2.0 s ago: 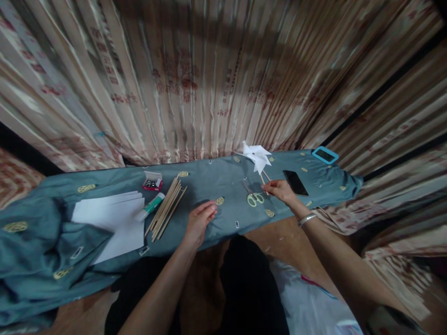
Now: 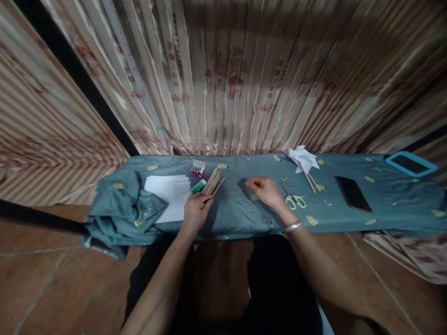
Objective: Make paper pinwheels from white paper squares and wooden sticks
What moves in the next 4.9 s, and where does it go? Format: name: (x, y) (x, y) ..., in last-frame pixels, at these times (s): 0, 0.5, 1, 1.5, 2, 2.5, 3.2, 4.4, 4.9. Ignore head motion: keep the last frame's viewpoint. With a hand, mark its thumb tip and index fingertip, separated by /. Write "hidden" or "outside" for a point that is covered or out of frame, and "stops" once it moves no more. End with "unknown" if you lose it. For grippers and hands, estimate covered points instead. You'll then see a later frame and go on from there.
white paper square: (172, 195) (170, 193) (171, 196) (172, 197) (215, 202) (252, 199) (242, 197) (239, 200) (243, 198)
green and white glue stick: (198, 187) (198, 187) (198, 187) (189, 184) (184, 180) stops
left hand: (212, 200)/(216, 199) (190, 204)/(192, 201) (178, 218)/(181, 217) (168, 215)/(169, 216) (206, 222)/(210, 221) (249, 221)/(251, 215) (241, 225)/(246, 211) (238, 235)/(242, 216) (237, 234)/(241, 216)
right hand: (248, 183)/(246, 187) (231, 195)/(227, 198) (231, 196)/(229, 198) (230, 195)/(228, 198) (249, 195)/(244, 183) (264, 215)/(259, 215) (245, 190)/(242, 191) (242, 190)/(241, 190) (246, 201)/(252, 187)

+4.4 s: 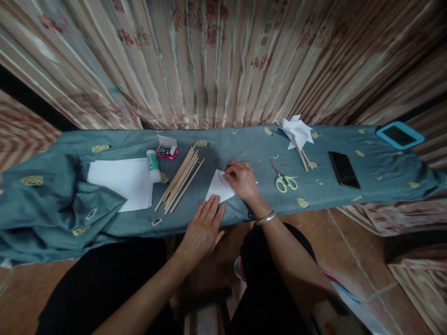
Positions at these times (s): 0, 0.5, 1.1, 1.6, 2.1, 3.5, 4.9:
white paper square: (221, 188) (225, 186) (226, 189) (227, 188) (229, 187) (236, 188) (227, 194)
left hand: (220, 228)/(224, 206) (219, 227)/(224, 206) (201, 239)/(212, 217) (211, 223)/(210, 198) (216, 203)/(211, 178) (226, 203)/(231, 202) (229, 222)/(234, 202)
right hand: (225, 174)/(224, 174) (229, 188)/(237, 170) (257, 177)/(255, 167) (238, 184)/(239, 174) (246, 182)/(246, 182) (261, 194)/(259, 172) (248, 194)/(243, 195)

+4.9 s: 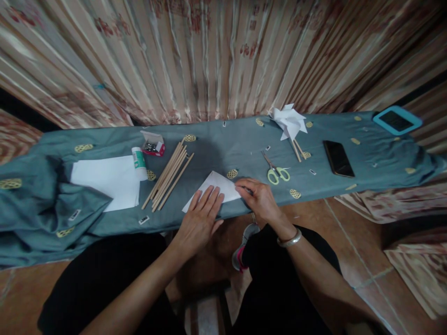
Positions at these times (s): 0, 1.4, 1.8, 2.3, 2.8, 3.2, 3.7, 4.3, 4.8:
white paper square: (217, 189) (217, 187) (220, 190) (219, 190) (215, 181) (210, 180) (213, 181) (223, 180) (226, 184)
left hand: (219, 217)/(223, 197) (222, 218)/(221, 195) (207, 222)/(208, 198) (195, 232)/(195, 207) (193, 212)/(178, 186) (196, 193)/(192, 180) (187, 188)/(192, 186) (206, 193)/(202, 191) (207, 187)/(200, 183)
right hand: (237, 188)/(232, 189) (224, 194)/(225, 186) (249, 190)/(248, 178) (251, 188)/(246, 180) (242, 188)/(244, 187) (234, 197)/(236, 193) (242, 194)/(243, 190) (268, 178)/(262, 172) (274, 175)/(276, 171)

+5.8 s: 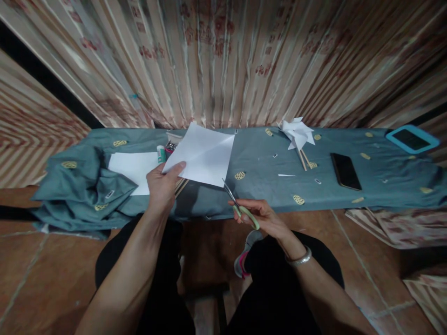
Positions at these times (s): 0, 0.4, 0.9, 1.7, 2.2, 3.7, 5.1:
white paper square: (203, 155) (208, 156) (208, 156) (212, 160) (216, 162) (223, 166) (208, 159)
scissors with light green handles: (237, 205) (236, 202) (235, 201) (234, 200) (235, 199) (237, 198) (262, 203)
left hand: (186, 162)/(181, 160) (191, 164)/(186, 162) (192, 165)/(187, 162) (196, 166)/(191, 164) (199, 168)/(194, 166) (205, 172)/(200, 169) (194, 169)/(188, 166)
right hand: (240, 219)/(228, 205) (236, 217)/(227, 202) (236, 216)/(228, 202) (233, 214)/(228, 201) (232, 212)/(228, 200) (233, 209)/(232, 204) (268, 210)/(254, 206)

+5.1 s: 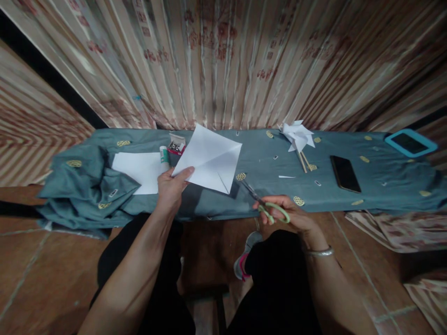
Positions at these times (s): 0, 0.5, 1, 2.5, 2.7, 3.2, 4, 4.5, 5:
white paper square: (210, 159) (230, 199) (233, 173) (202, 160) (206, 162) stops
scissors with light green handles: (263, 203) (260, 185) (256, 181) (224, 217) (224, 214) (224, 213) stops
left hand: (197, 169)/(191, 166) (215, 190)/(211, 184) (218, 183)/(222, 171) (203, 171)/(196, 166) (207, 173)/(200, 168) (210, 175)/(203, 168) stops
right hand: (269, 210)/(255, 207) (251, 195)/(256, 180) (244, 185)/(251, 176) (215, 229)/(217, 223) (216, 226)/(216, 222) (216, 225)/(216, 220) (216, 226)/(217, 218) stops

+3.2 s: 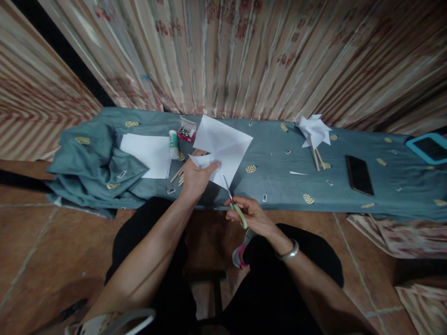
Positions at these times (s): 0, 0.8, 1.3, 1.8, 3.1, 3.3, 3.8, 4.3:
white paper square: (221, 150) (217, 149) (219, 151) (218, 151) (223, 154) (223, 155) (225, 157) (226, 158)
left hand: (222, 163)/(214, 155) (219, 162)/(211, 155) (221, 163)/(211, 157) (219, 165)/(211, 156) (224, 168)/(214, 159) (225, 169)/(216, 159) (225, 171)/(218, 162) (225, 172)/(219, 164)

